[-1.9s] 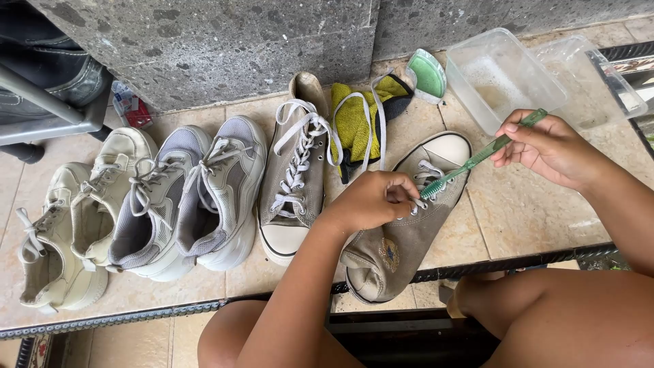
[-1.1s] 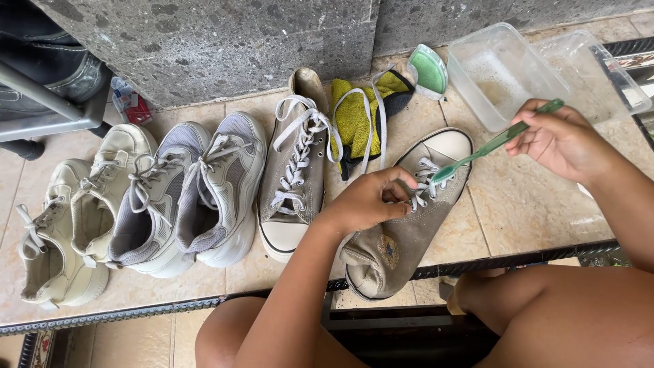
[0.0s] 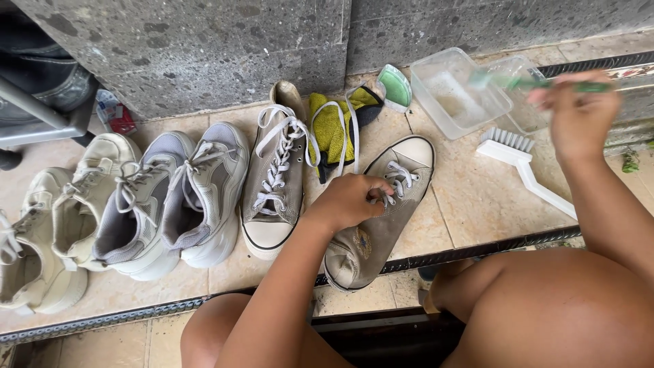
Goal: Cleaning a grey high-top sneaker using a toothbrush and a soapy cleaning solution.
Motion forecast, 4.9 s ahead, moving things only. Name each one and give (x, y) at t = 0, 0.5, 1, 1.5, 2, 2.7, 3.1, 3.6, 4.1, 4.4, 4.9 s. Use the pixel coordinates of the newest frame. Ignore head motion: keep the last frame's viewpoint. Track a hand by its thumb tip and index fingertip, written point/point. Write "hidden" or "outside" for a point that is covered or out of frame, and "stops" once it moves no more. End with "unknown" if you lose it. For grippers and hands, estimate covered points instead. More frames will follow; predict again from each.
green toothbrush: (540, 83) (591, 55) (619, 87) (458, 197) (467, 218) (483, 240) (494, 240) (490, 250) (481, 261) stops
grey high-top sneaker: (379, 216) (382, 222) (389, 228) (385, 224) (394, 223) (386, 224) (386, 231) stops
left hand: (380, 208)/(394, 195) (364, 209)/(371, 183) (368, 282)/(324, 228) (391, 288)/(316, 239) (373, 236)/(361, 226) (340, 233)/(326, 236) (358, 279)/(312, 240) (363, 268)/(310, 236) stops
right hand: (575, 75)/(574, 74) (631, 44)/(628, 48) outside/(622, 110) (491, 218)/(495, 219) (501, 240)/(501, 240) (507, 258)/(500, 241) (509, 254)/(514, 252) (512, 262)/(506, 247) (500, 272)/(489, 259) stops

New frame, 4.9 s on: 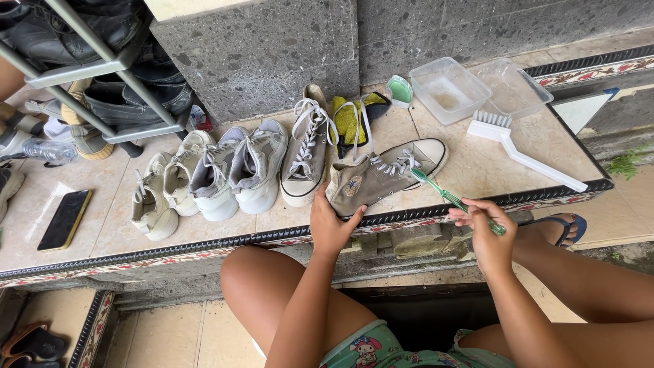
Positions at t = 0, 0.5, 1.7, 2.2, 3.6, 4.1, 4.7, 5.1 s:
green toothbrush: (457, 201) (460, 201) (465, 206) (470, 204) (457, 212) (437, 215) (445, 209) (476, 200)
right hand: (471, 209)/(462, 198) (474, 209)/(465, 199) (483, 212)/(472, 204) (486, 211)/(481, 206) (466, 221)/(463, 219) (450, 226)/(447, 222) (461, 219)/(459, 209) (494, 208)/(498, 214)

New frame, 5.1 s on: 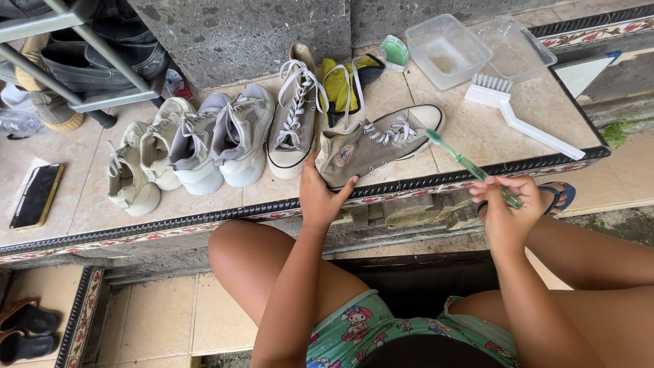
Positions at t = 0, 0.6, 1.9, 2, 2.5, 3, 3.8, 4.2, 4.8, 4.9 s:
green toothbrush: (473, 169) (453, 178) (444, 172) (461, 149) (467, 67) (471, 27) (487, 95) (467, 133) (459, 139) (459, 138)
right hand: (492, 178)/(496, 183) (468, 186)/(471, 186) (460, 184)/(461, 183) (477, 162)/(480, 165) (473, 65)/(480, 65) (487, 34)/(488, 35) (508, 113)/(509, 109) (501, 126)/(492, 132) (487, 129)/(482, 136) (488, 129)/(482, 135)

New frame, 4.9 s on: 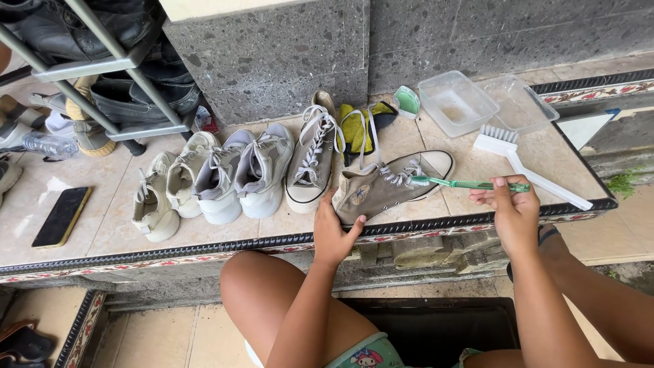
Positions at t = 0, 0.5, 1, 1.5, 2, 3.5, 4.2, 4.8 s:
green toothbrush: (470, 185) (468, 185) (460, 188) (462, 188) (459, 187) (476, 187) (468, 181) (475, 112)
right hand: (498, 177)/(492, 183) (495, 180)/(491, 185) (489, 182)/(482, 186) (491, 182)/(485, 185) (487, 183)/(481, 185) (505, 182)/(502, 184) (488, 185)/(488, 182) (479, 107)/(483, 107)

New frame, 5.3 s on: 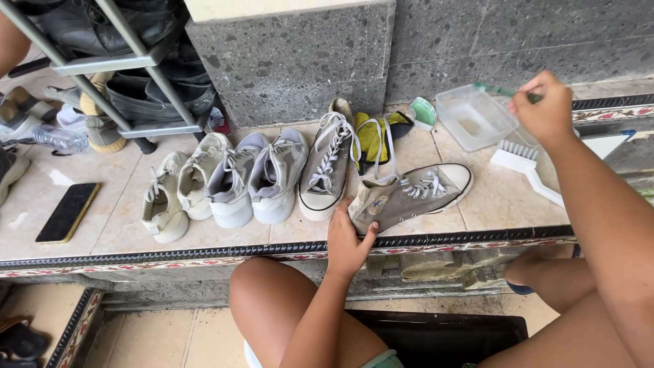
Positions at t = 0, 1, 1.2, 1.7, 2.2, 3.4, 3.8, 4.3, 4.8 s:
green toothbrush: (509, 92) (511, 176) (493, 182) (483, 184) (483, 186) (490, 192) (494, 195) (494, 193) (478, 191)
left hand: (375, 222)/(353, 198) (384, 234)/(349, 202) (385, 238)/(354, 207) (389, 238)/(357, 209) stops
right hand: (521, 94)/(522, 93) (539, 176)/(538, 172) (502, 182)/(517, 177) (497, 182)/(507, 181) (496, 186)/(506, 182) (505, 189)/(515, 187) (508, 193)/(519, 189) (508, 191)/(519, 188) (489, 189)/(498, 187)

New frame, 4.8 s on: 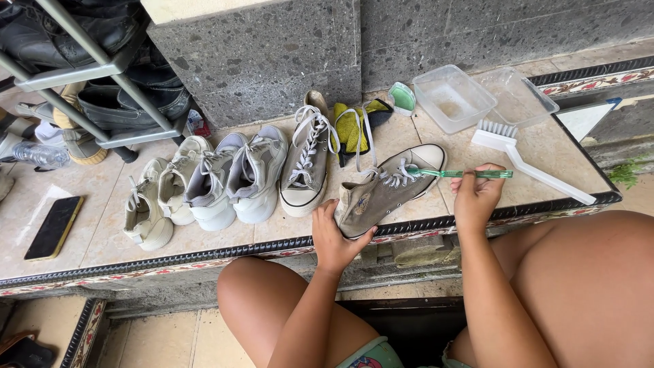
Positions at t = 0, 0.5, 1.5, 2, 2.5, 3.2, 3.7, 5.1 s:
green toothbrush: (458, 174) (499, 150) (472, 105) (489, 84) (483, 114) (500, 120) (489, 136) (481, 137)
right hand: (469, 171)/(477, 168) (508, 152)/(520, 163) (470, 107)/(471, 106) (492, 84)/(497, 90) (486, 114)/(489, 116) (531, 101)/(522, 108) (513, 109)/(506, 120) (505, 111)/(497, 122)

